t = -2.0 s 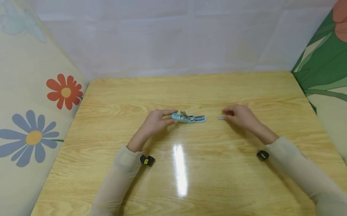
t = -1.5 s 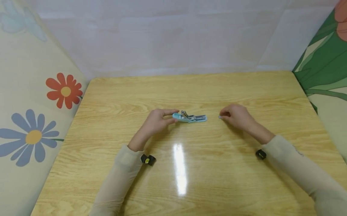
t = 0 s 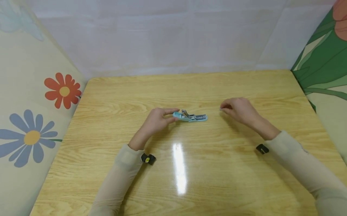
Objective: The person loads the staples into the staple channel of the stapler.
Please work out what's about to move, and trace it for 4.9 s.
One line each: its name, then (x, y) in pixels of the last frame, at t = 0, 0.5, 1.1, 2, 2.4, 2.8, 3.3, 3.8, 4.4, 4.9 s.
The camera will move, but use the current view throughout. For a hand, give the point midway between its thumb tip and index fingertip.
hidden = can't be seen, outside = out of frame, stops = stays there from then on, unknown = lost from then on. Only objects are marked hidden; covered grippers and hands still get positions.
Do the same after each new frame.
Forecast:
small strip of silver staples: (221, 110) (215, 110) (208, 113) (201, 115) hidden hidden hidden hidden hidden hidden
right hand: (210, 109) (203, 110) (196, 112) (189, 115) (188, 115) (187, 115) (186, 117) (188, 117) (193, 116) (193, 116)

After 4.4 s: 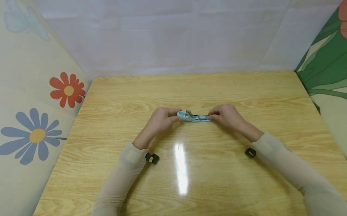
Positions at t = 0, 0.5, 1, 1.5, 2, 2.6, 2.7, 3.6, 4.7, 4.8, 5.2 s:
light blue stapler: (194, 118) (195, 117) (199, 116) (201, 115) (201, 115) (200, 115) (200, 115) (199, 117) (197, 117) stops
left hand: (171, 114) (175, 112) (184, 110) (189, 112) (189, 112) (187, 111) (186, 111) (183, 112) (178, 115) stops

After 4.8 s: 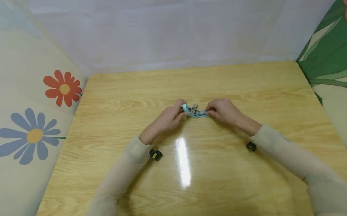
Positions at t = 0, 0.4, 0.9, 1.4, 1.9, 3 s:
light blue stapler: (195, 112) (195, 113) (195, 113) (198, 110) (201, 110) (205, 110)
left hand: (176, 110) (176, 110) (176, 110) (184, 108) (189, 107) (194, 110)

